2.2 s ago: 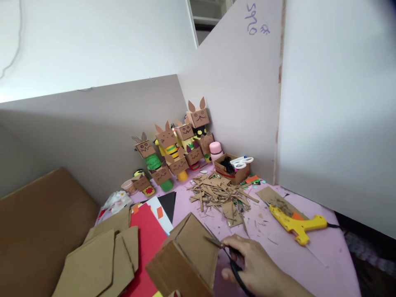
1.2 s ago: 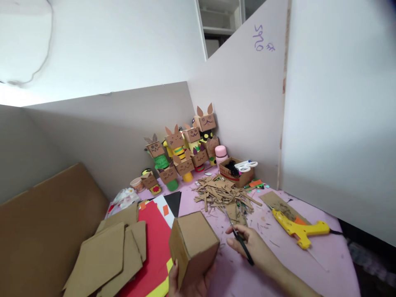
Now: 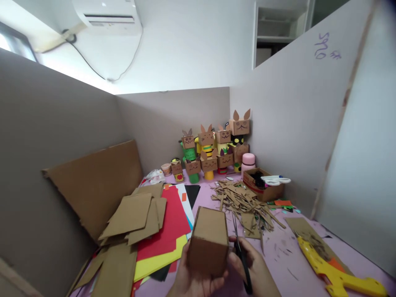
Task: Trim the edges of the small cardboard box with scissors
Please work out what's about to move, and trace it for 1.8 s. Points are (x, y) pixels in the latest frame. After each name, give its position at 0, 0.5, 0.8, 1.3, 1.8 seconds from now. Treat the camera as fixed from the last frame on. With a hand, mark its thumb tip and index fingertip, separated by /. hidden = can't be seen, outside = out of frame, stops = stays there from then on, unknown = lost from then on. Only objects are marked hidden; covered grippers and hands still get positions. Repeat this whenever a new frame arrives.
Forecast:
small cardboard box: (209, 241) (200, 242) (202, 234) (209, 234) (212, 237)
black-handled scissors: (240, 252) (244, 247) (240, 246) (241, 233) (243, 238)
left hand: (194, 244)/(221, 249) (198, 248)/(221, 252) (192, 240)/(211, 238) (199, 238)/(212, 238) (195, 237)/(219, 239)
right hand: (229, 252)/(225, 241) (233, 243)/(234, 234) (230, 245)/(232, 236) (231, 232)/(233, 226) (232, 238)/(234, 228)

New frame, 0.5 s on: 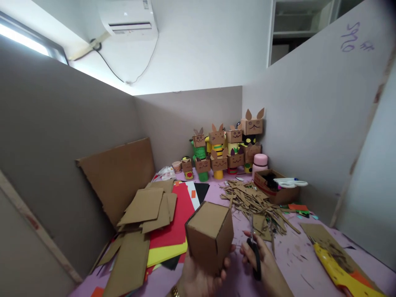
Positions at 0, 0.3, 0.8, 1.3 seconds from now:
small cardboard box: (210, 236) (211, 229) (218, 230) (221, 233)
black-handled scissors: (254, 246) (250, 244) (252, 231) (253, 236)
left hand: (208, 241)/(230, 247) (201, 232)/(220, 233) (208, 232)/(221, 234) (204, 231)/(228, 235)
right hand: (243, 240)/(244, 233) (240, 241)/(242, 234) (241, 229)/(242, 223) (242, 234)/(244, 226)

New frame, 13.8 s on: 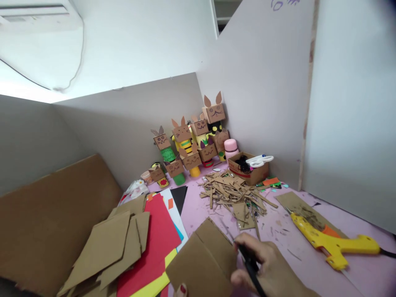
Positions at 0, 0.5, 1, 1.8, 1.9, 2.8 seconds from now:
small cardboard box: hidden hidden (209, 273) (203, 295) (205, 291) (207, 288)
black-handled scissors: (246, 257) (239, 253) (247, 271) (235, 288) (236, 284) (242, 265)
right hand: (226, 276)/(235, 261) (227, 258)/(226, 240) outside/(230, 226) outside/(217, 253) outside/(218, 248) (233, 284)/(220, 232)

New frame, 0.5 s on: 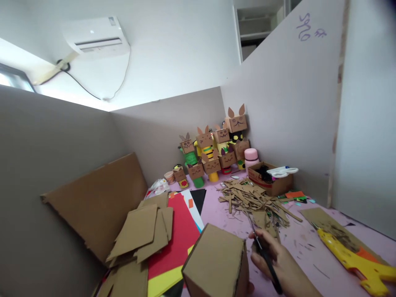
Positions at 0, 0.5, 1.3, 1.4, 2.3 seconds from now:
small cardboard box: hidden (234, 261) (228, 279) (229, 276) (232, 271)
black-handled scissors: (262, 251) (272, 263) (257, 279) (259, 277) (266, 258)
right hand: (251, 252)/(248, 238) (256, 292)/(253, 224) outside/(241, 246) outside/(241, 242) (259, 269)/(244, 229)

